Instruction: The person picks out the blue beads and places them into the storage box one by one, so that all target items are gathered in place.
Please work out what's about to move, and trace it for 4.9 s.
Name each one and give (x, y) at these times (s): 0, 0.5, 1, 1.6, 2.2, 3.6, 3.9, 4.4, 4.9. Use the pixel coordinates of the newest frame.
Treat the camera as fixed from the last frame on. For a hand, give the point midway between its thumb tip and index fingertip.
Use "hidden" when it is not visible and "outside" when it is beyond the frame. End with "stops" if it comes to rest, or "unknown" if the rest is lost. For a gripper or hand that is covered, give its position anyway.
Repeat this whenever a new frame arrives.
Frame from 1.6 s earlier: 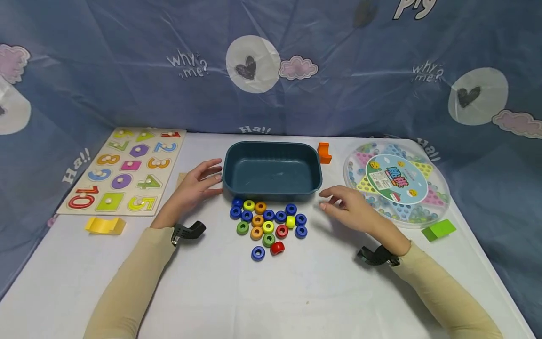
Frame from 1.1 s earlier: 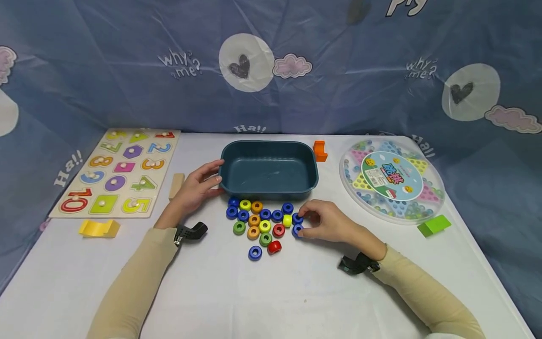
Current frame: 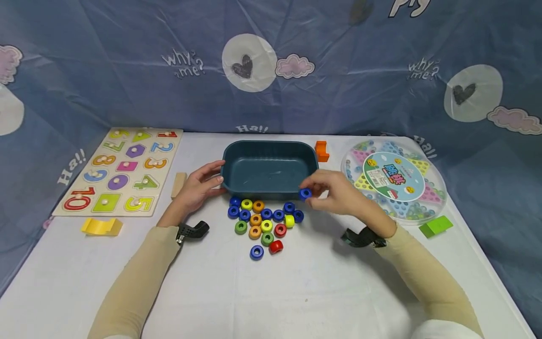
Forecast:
blue bead: (305, 193) (253, 175) (242, 182) stops
blue bead: (298, 216) (298, 216) (298, 216) (298, 216) (299, 216) (260, 173) (255, 175) stops
right hand: (298, 195) (246, 176) (237, 180) (260, 177) (295, 216) (253, 174) (248, 175) (247, 175) (273, 176)

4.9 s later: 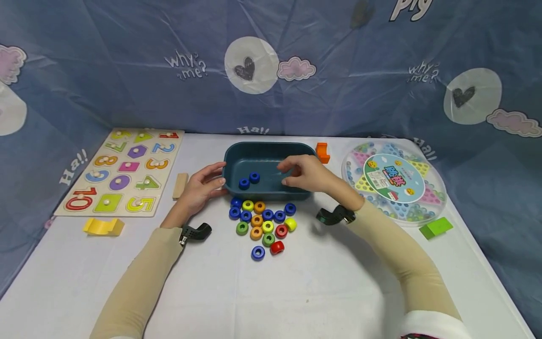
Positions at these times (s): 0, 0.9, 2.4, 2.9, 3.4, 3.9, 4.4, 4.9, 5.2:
blue bead: (290, 209) (292, 210) (256, 183) stops
blue bead: (279, 217) (279, 217) (279, 217) (279, 217) (277, 174) (269, 177) stops
right hand: (274, 177) (289, 215) (268, 205) (273, 218) (271, 178) (262, 178) (262, 190) (264, 217) (265, 218)

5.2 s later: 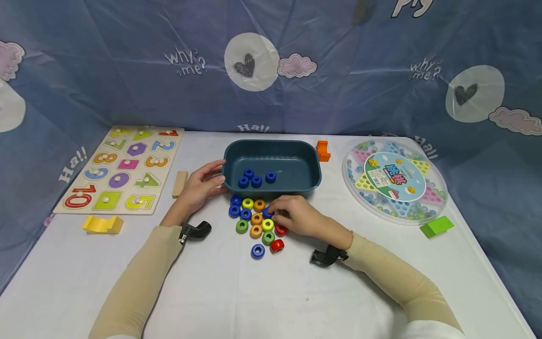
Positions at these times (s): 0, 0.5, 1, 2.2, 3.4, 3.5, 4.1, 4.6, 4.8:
blue bead: (267, 213) (269, 210) (278, 176) (277, 170) stops
blue bead: (257, 251) (257, 251) (257, 251) (257, 251) (254, 230) (259, 211) (287, 173) stops
right hand: (265, 216) (265, 215) (273, 182) (267, 168) (247, 232) (252, 213) (280, 176) (271, 169) (256, 179)

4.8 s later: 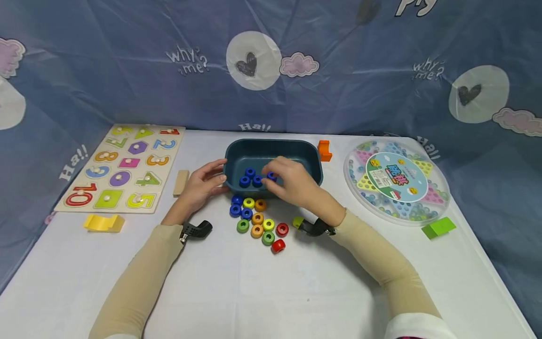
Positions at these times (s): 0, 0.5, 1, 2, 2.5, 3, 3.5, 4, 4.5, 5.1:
blue bead: (246, 214) (246, 215) (247, 216) (287, 166) stops
blue bead: (235, 211) (235, 211) (235, 211) (235, 211) (235, 211) (234, 214) (230, 206) (287, 173) stops
right hand: (257, 179) (241, 217) (242, 219) (280, 165) (242, 179) (226, 213) (222, 207) (282, 171) (279, 177) (231, 208)

